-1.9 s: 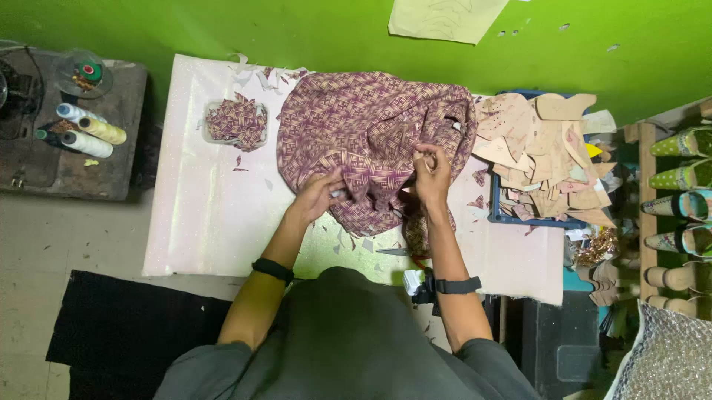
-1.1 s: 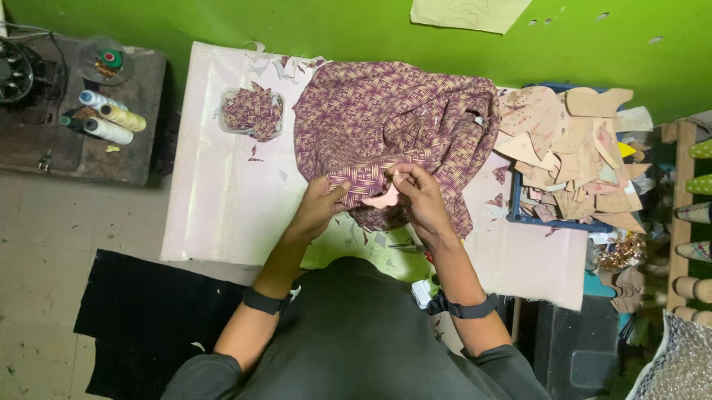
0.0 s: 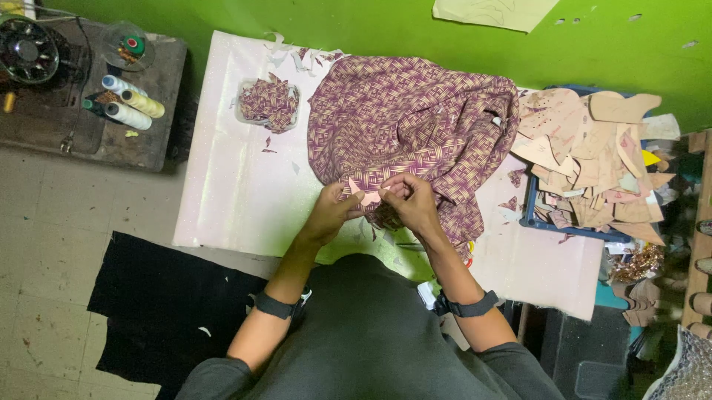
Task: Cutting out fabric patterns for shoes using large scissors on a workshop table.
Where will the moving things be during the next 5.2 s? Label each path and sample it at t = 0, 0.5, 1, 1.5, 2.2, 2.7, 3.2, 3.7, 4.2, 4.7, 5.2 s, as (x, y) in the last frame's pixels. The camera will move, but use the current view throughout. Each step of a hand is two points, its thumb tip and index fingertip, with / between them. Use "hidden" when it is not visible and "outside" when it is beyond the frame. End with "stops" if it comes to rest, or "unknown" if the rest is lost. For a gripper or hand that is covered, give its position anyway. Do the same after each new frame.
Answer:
left hand: (361, 195)/(365, 189) (354, 187)/(357, 180) (359, 185)/(358, 174) (357, 175)/(365, 172) (357, 177)/(364, 174) (363, 184)/(365, 174) (367, 189)/(365, 176) (369, 190)/(366, 175) (368, 189)/(365, 175) (365, 185)/(359, 171) (362, 188)/(357, 175)
right hand: (381, 193)/(383, 189) (375, 202)/(377, 218) (381, 173)/(381, 171) (381, 173)/(383, 171) (382, 175)/(384, 171) (382, 177)/(384, 173) (380, 178)/(384, 174) (380, 179)/(383, 177) (380, 182)/(385, 178) (390, 186)/(388, 187) (395, 193)/(401, 193)

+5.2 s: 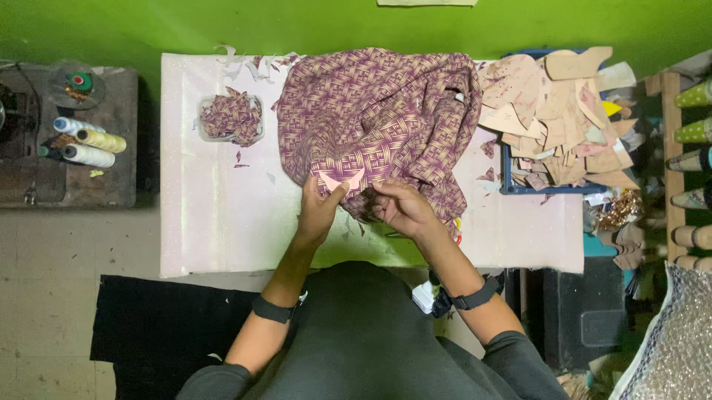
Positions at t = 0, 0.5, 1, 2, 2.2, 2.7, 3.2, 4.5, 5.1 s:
small pink pattern template: (340, 182) (334, 192) (329, 191) (311, 191) (307, 189) (303, 187) (307, 186) (297, 167) (299, 173)
large red and yellow scissors: (416, 234) (416, 234) (416, 234) (416, 234) (416, 234) (422, 240) (395, 250) (337, 228) (333, 223)
left hand: (345, 184)/(339, 172) (336, 192)/(332, 175) (335, 192)/(327, 169) (319, 192)/(312, 175) (313, 190)/(306, 175) (312, 187)/(306, 170) (311, 189)/(305, 172) (304, 169)/(296, 155) (306, 174)/(296, 158)
right hand: (379, 184)/(385, 183) (379, 187)/(361, 177) (384, 202)/(385, 194) (432, 244)/(442, 231) (435, 242)/(440, 233) (445, 240)/(448, 233) (421, 268)/(428, 250) (373, 221)/(329, 256) (360, 211)/(315, 240)

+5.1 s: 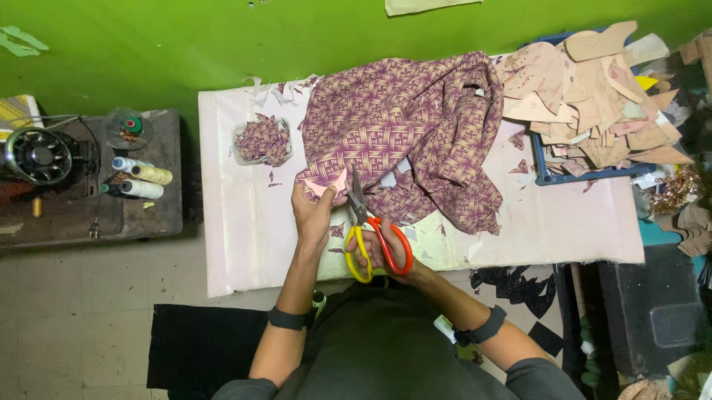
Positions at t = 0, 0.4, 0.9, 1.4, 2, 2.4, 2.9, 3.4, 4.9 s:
purple patterned fabric: (403, 133) (403, 134) (404, 136) (404, 137) (400, 138) (403, 136) (404, 123) (411, 118) (438, 111)
small pink pattern template: (326, 187) (327, 190) (331, 194) (330, 193) (326, 191) (329, 194) (335, 186) (344, 180) (372, 186)
large red and yellow scissors: (366, 222) (362, 224) (366, 227) (365, 228) (376, 226) (383, 221) (399, 203) (417, 185) (445, 179)
left hand: (333, 187)/(321, 172) (336, 189)/(321, 177) (340, 193)/(326, 181) (340, 194)/(326, 182) (333, 193)/(320, 178) (333, 195)/(323, 176) (337, 188)/(328, 168) (345, 183)/(333, 149) (377, 191)/(371, 144)
right hand: (390, 215)/(350, 250) (382, 224)/(350, 250) (382, 229)/(357, 253) (372, 232)/(362, 255) (392, 227)/(375, 255) (403, 218)/(384, 249) (421, 201)/(404, 226) (442, 183)/(429, 207) (485, 177)/(451, 198)

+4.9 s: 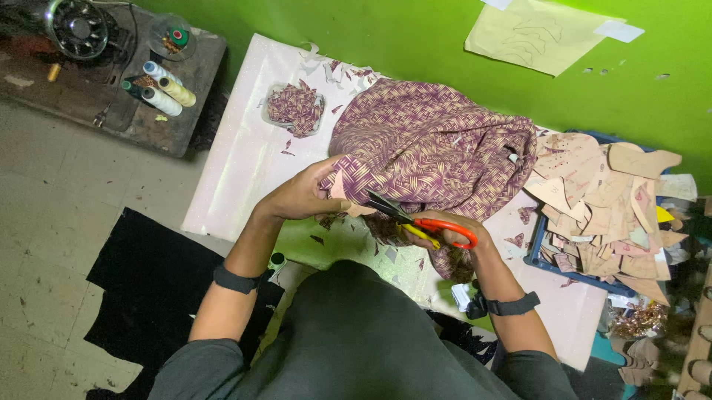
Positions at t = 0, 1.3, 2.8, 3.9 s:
small pink pattern template: (346, 199) (346, 194) (350, 203) (364, 208)
left hand: (348, 206)/(363, 160) (351, 200)/(358, 153) (353, 214)/(367, 168) (363, 216)/(367, 164)
right hand: (446, 238)/(414, 241) (453, 240)/(413, 241) (463, 253)/(430, 239) (423, 251)/(415, 240)

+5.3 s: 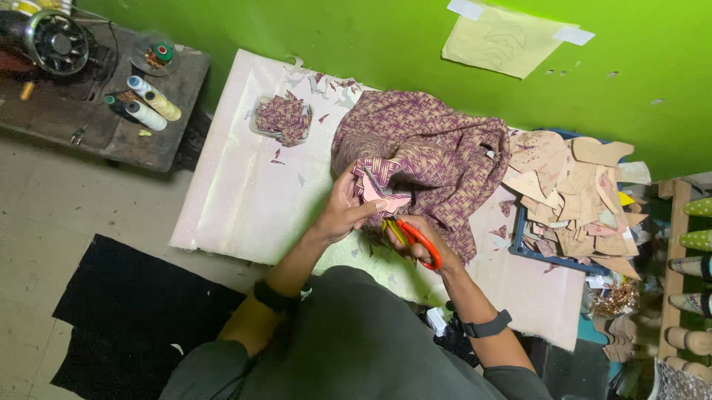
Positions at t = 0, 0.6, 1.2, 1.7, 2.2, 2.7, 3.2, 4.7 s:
purple patterned fabric: (423, 161) (412, 161) (412, 173) stops
small pink pattern template: (379, 199) (352, 219) (312, 226) (313, 233) (432, 226) (509, 244) (531, 242) (525, 237)
large red and yellow scissors: (400, 229) (374, 228) (362, 238) (397, 221) (493, 218) (581, 240) (601, 230) (582, 232)
small purple fabric cutout: hidden hidden (307, 220) (311, 226) (423, 226) (501, 245) (524, 244) (519, 236)
left hand: (383, 203)/(375, 159) (350, 225)/(363, 189) (303, 235)/(337, 199) (315, 251)/(334, 211) (432, 231)/(423, 188) (496, 238)/(489, 229) (520, 235)/(515, 225) (527, 238)/(526, 219)
right hand: (406, 251)/(396, 242) (402, 257)/(375, 253) (371, 265)/(370, 259) (387, 250)/(397, 239) (448, 231)/(465, 227) (531, 245)/(556, 246) (549, 242)/(573, 240) (535, 248)/(557, 244)

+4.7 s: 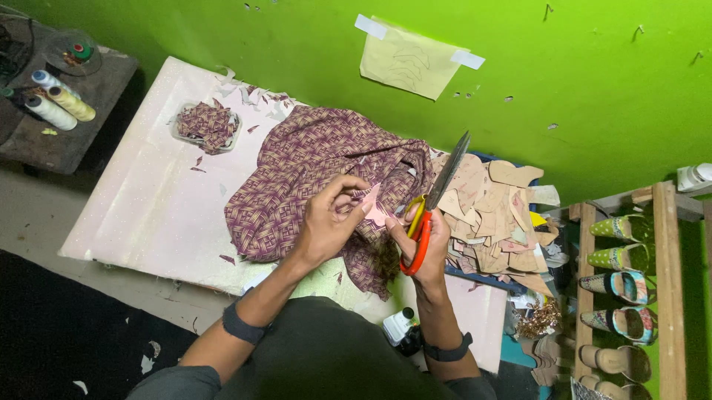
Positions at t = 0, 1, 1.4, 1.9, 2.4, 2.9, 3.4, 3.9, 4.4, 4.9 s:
small pink pattern template: (374, 208) (376, 229) (376, 228) (364, 207) (363, 206) (351, 195) (363, 207) (373, 205) (371, 204) (368, 205)
large red and yellow scissors: (428, 207) (424, 208) (430, 201) (420, 212) (411, 217) (407, 235) (411, 227) (415, 222) (407, 217) (404, 219)
small purple fabric cutout: (368, 207) (368, 225) (369, 223) (361, 200) (361, 199) (346, 190) (359, 200) (368, 212) (369, 199) (367, 199)
left hand: (370, 206)/(369, 186) (370, 234)/(378, 204) (367, 228)/(379, 212) (360, 219)/(366, 192) (362, 221)/(365, 194) (349, 209)/(354, 179) (357, 221)/(367, 191) (357, 205)/(347, 185) (366, 220)/(369, 206) (367, 221)/(363, 201)
right hand: (389, 223)/(407, 219) (385, 214)/(405, 209) (390, 207)/(411, 202) (383, 226)/(399, 220) (376, 227)/(395, 224) (393, 250)/(394, 247) (375, 240)/(395, 229) (380, 228)/(397, 222) (378, 227)/(394, 223) (376, 228)/(391, 225)

